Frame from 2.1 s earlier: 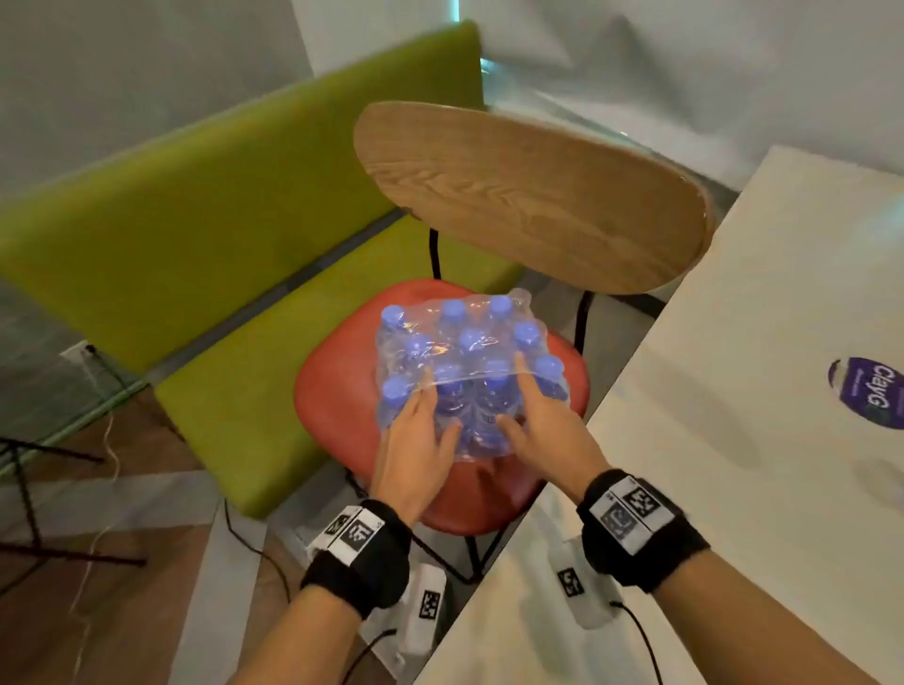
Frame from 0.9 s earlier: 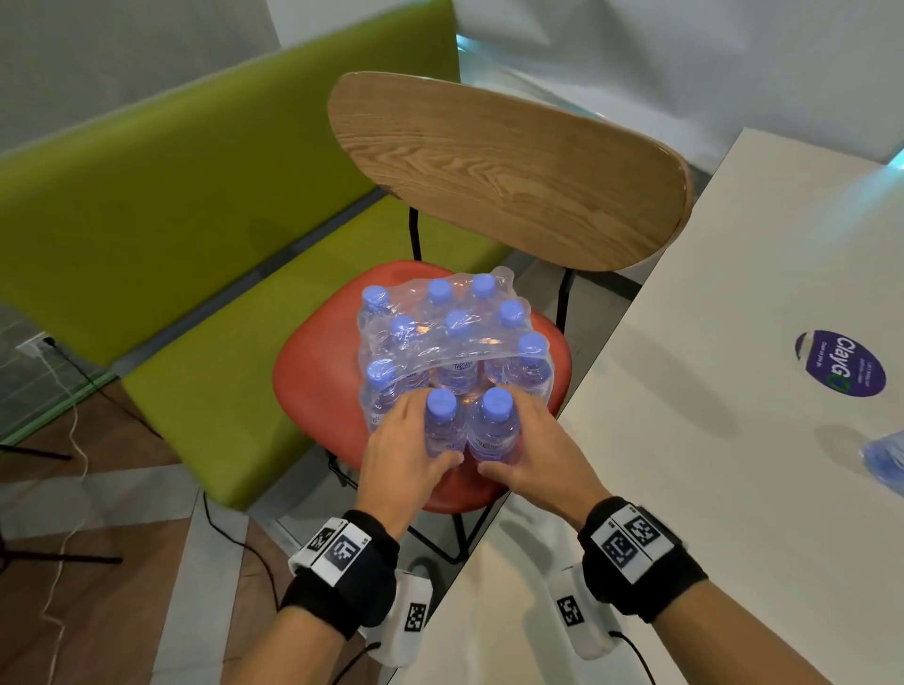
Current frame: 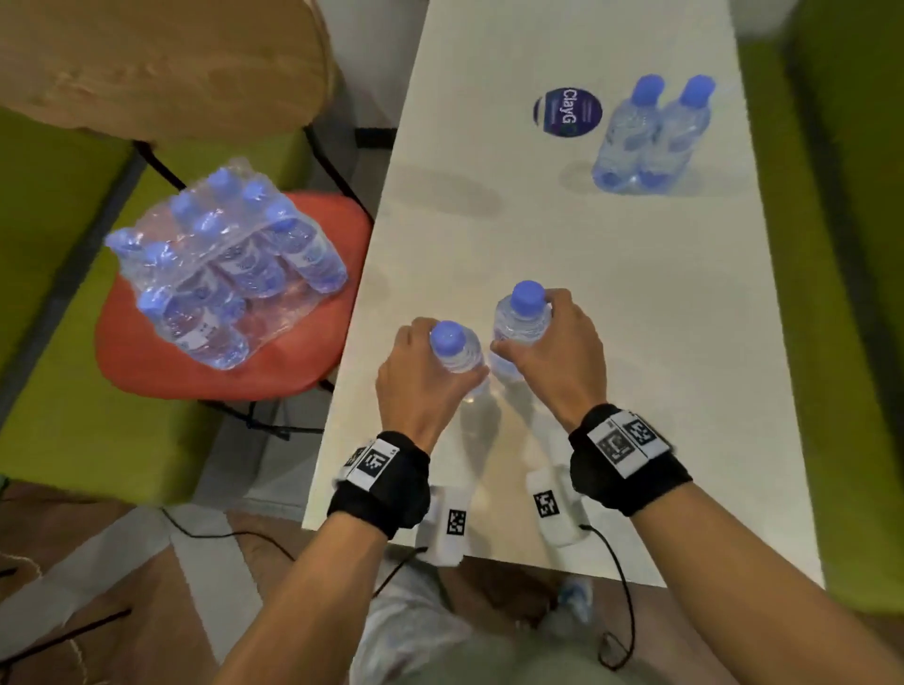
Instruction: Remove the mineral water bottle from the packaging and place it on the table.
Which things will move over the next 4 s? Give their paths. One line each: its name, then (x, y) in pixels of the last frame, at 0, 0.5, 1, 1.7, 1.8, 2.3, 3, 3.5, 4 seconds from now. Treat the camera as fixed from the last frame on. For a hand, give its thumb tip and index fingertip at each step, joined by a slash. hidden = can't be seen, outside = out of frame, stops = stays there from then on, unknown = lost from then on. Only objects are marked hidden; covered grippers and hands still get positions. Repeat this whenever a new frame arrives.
clear water bottle with blue cap: (456, 353) (656, 381) (659, 342) stops
clear water bottle with blue cap: (520, 323) (733, 392) (739, 349) stops
clear water bottle with blue cap: (195, 329) (195, 329) (195, 329) (195, 329) (195, 329) (185, 313) (211, 333) (211, 333) (242, 318)
clear water bottle with blue cap: (307, 251) (307, 251) (307, 251) (307, 251) (307, 251) (288, 251) (300, 272) (294, 268) (269, 291)
left hand: (486, 363)/(451, 337) (677, 405)/(636, 366) (663, 381)/(607, 306) (237, 326)/(206, 309) (225, 321)/(190, 299) (188, 333)/(152, 276) (194, 315)/(169, 296) (184, 324)/(168, 301) (233, 316)/(203, 284)
right hand: (496, 343)/(533, 304) (695, 401)/(754, 377) (712, 338)/(793, 297) (313, 298)/(306, 274) (296, 283)/(283, 245) (289, 259)/(254, 217) (284, 274)/(279, 251) (269, 265)/(280, 247) (238, 288)/(267, 266)

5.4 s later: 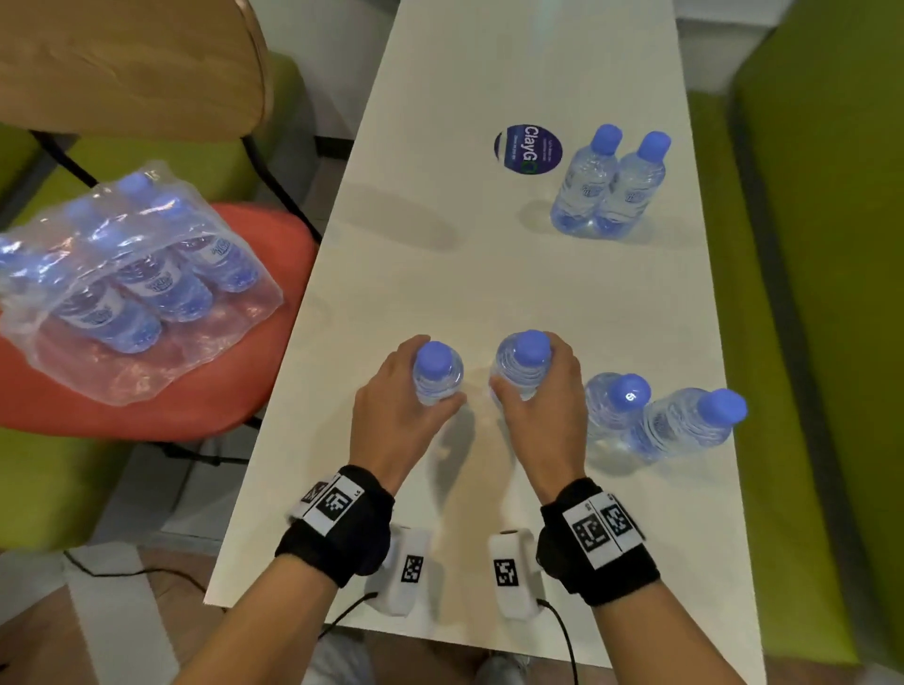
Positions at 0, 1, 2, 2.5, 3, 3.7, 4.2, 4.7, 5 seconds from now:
clear water bottle with blue cap: (436, 374) (454, 362) stops
clear water bottle with blue cap: hidden (61, 305) (91, 338) (98, 340) (93, 340) (102, 334) (213, 460) (502, 554) (604, 551)
clear water bottle with blue cap: (139, 277) (139, 277) (156, 310) (165, 314) (164, 307) (166, 302) (303, 403) (571, 502) (679, 514)
left hand: (464, 394)/(431, 345) (128, 338)/(78, 306) (125, 340)/(103, 323) (95, 344)/(95, 303) (136, 344)/(53, 302) (168, 346)/(106, 318) (279, 458)/(231, 420) (511, 544)/(484, 487) (594, 541)/(565, 475)
right hand: (499, 375)/(538, 334) (161, 318)/(159, 297) (161, 327)/(156, 296) (140, 304)/(182, 287) (167, 305)/(183, 278) (157, 332)/(163, 281) (296, 428)/(302, 380) (539, 519)/(565, 470) (635, 521)/(681, 480)

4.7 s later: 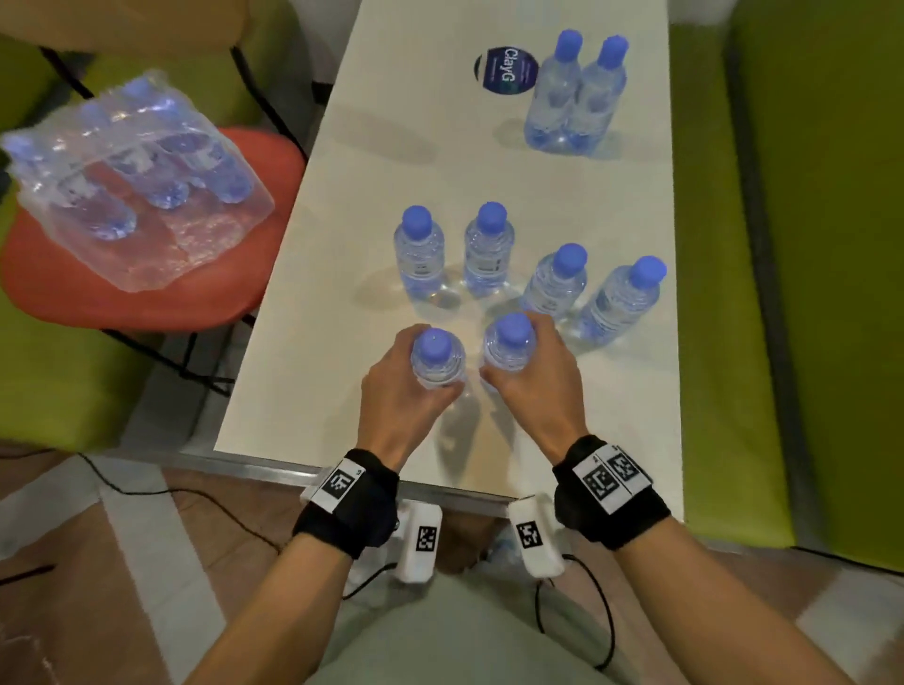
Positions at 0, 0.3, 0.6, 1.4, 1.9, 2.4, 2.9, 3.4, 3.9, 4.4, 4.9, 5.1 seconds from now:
clear water bottle with blue cap: (438, 360) (520, 356) (530, 345) (498, 329) stops
clear water bottle with blue cap: (508, 346) (600, 357) (605, 351) (589, 345) stops
clear water bottle with blue cap: (140, 162) (140, 162) (140, 162) (140, 162) (140, 162) (127, 147) (150, 179) (174, 211) (167, 207) (180, 212) (310, 304) (356, 326)
clear water bottle with blue cap: (209, 158) (209, 158) (209, 158) (209, 158) (209, 158) (198, 155) (193, 165) (203, 193) (203, 188) (223, 197) (354, 292) (407, 317)
left hand: (460, 386)/(437, 338) (530, 384)/(508, 332) (540, 374)/(517, 321) (314, 320)/(303, 299) (143, 224)/(129, 205) (113, 179)/(122, 172) (133, 166)/(128, 162) (120, 193)/(127, 158) (173, 203)/(125, 180) (194, 210)/(146, 186) (329, 327)/(303, 283) (378, 349)/(349, 302)
right hand: (485, 367)/(509, 328) (567, 371)/(608, 337) (573, 364)/(617, 327) (340, 260)/(334, 238) (189, 190)/(181, 181) (189, 165)/(162, 119) (183, 165)/(163, 143) (180, 167)/(163, 139) (167, 202)/(186, 146) (185, 212)/(214, 181) (341, 312)/(346, 291) (396, 337)/(399, 313)

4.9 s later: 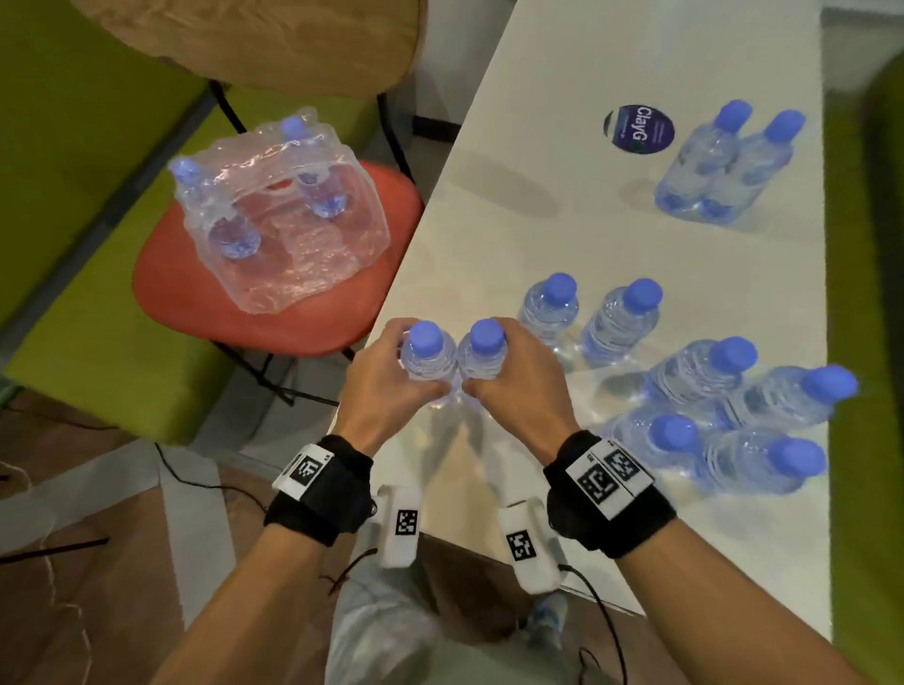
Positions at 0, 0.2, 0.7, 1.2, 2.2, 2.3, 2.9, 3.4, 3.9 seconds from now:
clear water bottle with blue cap: (428, 354) (476, 387) (507, 373) (505, 364) stops
clear water bottle with blue cap: (482, 353) (534, 387) (580, 368) stops
clear water bottle with blue cap: (216, 212) (216, 212) (216, 212) (216, 212) (216, 212) (209, 193) (236, 191) (262, 216) (273, 243)
clear water bottle with blue cap: (314, 169) (314, 169) (314, 169) (314, 169) (314, 169) (310, 169) (313, 179) (317, 199) (314, 223)
left hand: (450, 386)/(430, 336) (499, 418)/(476, 364) (525, 406)/(510, 346) (474, 400)/(447, 332) (265, 226)/(256, 215) (243, 218)/(238, 206) (231, 205)/(204, 165) (244, 206)/(247, 211) (248, 210)/(231, 195)
right hand: (468, 374)/(476, 352) (521, 409)/(529, 384) (567, 385)/(588, 344) (560, 324)/(595, 276) (306, 212)/(304, 192) (304, 191)/(307, 151) (314, 181)/(296, 129) (302, 180)/(289, 161) (279, 194)/(300, 198)

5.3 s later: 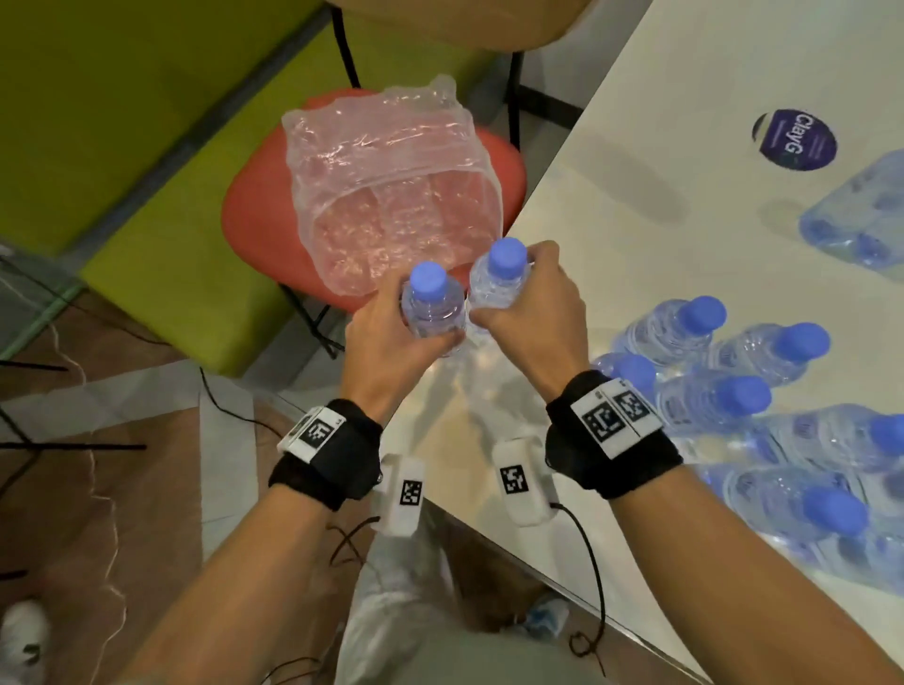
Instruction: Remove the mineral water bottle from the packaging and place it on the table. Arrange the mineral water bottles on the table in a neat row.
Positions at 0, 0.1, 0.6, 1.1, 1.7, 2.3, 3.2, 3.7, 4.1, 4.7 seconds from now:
clear water bottle with blue cap: (826, 438) (826, 438) (826, 438) (826, 438) (826, 438) (827, 434) (897, 310) (903, 311) (903, 307) outside
clear water bottle with blue cap: (763, 353) (763, 353) (763, 353) (763, 353) (763, 353) (758, 365) (829, 278) (832, 279) (832, 276) (845, 264)
clear water bottle with blue cap: (432, 302) (446, 342) (500, 441) (530, 433) stops
clear water bottle with blue cap: (499, 278) (509, 318) (569, 446) (583, 452) stops
left hand: (464, 332)/(426, 280) (476, 372)/(441, 317) (525, 471)/(498, 408) (614, 441)/(578, 373) (880, 415)/(858, 370) (803, 354)/(799, 328) (881, 262)/(885, 236) outside/(868, 229) outside/(878, 228) (895, 245)/(891, 224)
right hand: (477, 304)/(514, 267) (492, 341)/(524, 307) (553, 468)/(583, 436) (621, 517)/(667, 440) outside (898, 423)/(896, 402) outside outside outside outside

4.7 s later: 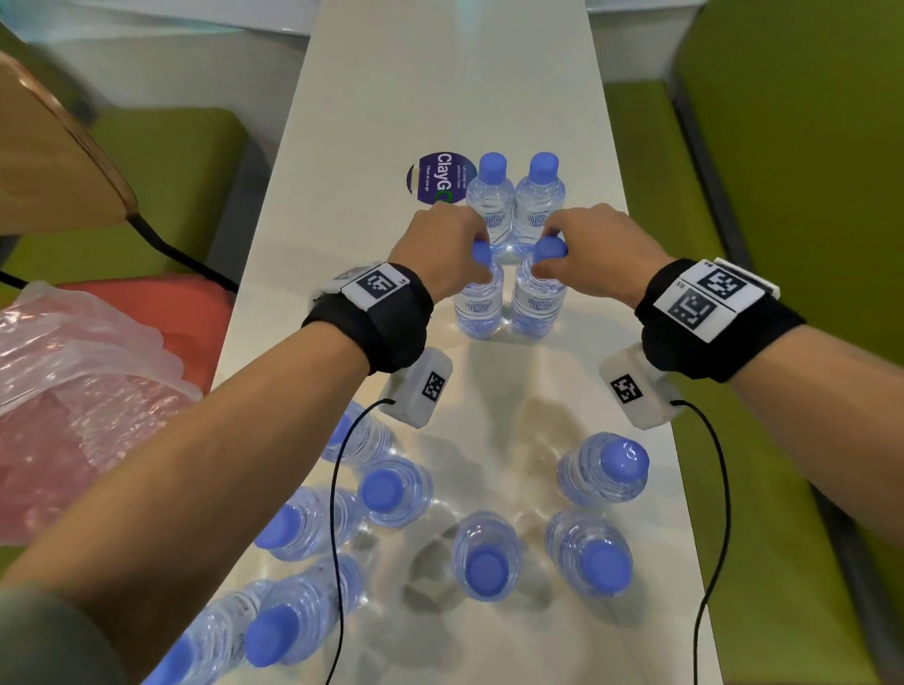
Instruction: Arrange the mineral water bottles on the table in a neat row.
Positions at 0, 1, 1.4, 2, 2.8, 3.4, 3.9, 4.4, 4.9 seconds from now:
clear water bottle with blue cap: (538, 290) (545, 243) stops
clear water bottle with blue cap: (603, 469) (603, 469) (603, 469) (603, 469) (612, 459) (562, 382) (512, 330) stops
clear water bottle with blue cap: (479, 291) (491, 249) stops
clear water bottle with blue cap: (589, 554) (589, 554) (589, 554) (589, 554) (588, 556) (510, 425) (458, 339) (457, 340) (452, 346)
left hand: (483, 271)/(477, 253) (501, 150)/(482, 133) (498, 169)/(485, 159) (497, 201)/(493, 182) (649, 639)/(610, 559) (525, 427)/(525, 399) (463, 330)/(461, 304) (461, 315)/(457, 297) (460, 325)/(458, 299)
right hand: (536, 264)/(548, 246) (545, 162)/(551, 139) (536, 166)/(547, 155) (558, 198)/(573, 170) (611, 498)/(599, 444) (567, 378)/(577, 349) (507, 310)/(519, 295) (506, 297)/(520, 278) (505, 308)/(503, 286)

